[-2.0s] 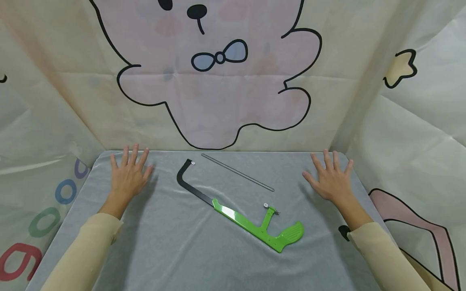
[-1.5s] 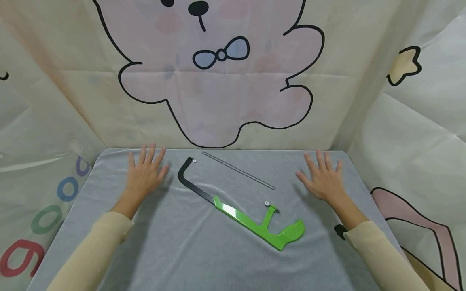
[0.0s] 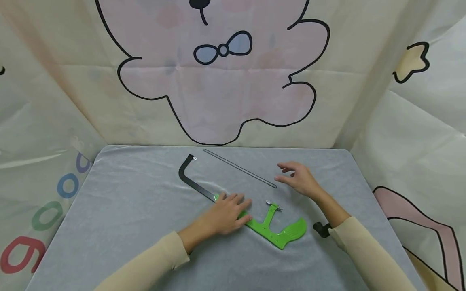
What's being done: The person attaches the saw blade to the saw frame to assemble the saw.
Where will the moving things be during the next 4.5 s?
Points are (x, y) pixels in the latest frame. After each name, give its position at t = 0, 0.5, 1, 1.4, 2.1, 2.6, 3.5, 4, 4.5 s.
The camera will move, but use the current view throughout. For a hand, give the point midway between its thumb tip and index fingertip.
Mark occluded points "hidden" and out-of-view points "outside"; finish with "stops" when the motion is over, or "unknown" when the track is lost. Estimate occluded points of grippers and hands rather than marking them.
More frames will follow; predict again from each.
left hand: (255, 210) (269, 221) (277, 221) (276, 222) (271, 226) (270, 223) stops
right hand: (280, 172) (273, 175) (269, 179) (267, 179) stops

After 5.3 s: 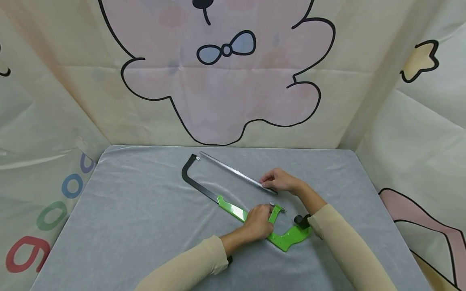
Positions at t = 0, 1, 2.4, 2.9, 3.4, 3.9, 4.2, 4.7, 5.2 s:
right hand: (265, 186) (262, 191) (262, 195) (263, 195) (263, 190) (278, 197) (287, 209) (289, 214) (290, 213)

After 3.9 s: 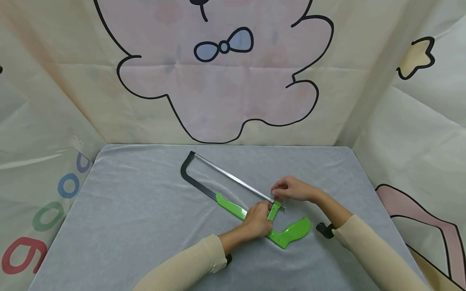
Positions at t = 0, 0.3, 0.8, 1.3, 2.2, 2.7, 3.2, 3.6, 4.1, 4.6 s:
right hand: (277, 195) (285, 206) (287, 211) (289, 211) (288, 210) (288, 214) (290, 212) (289, 210) (287, 207) (288, 213)

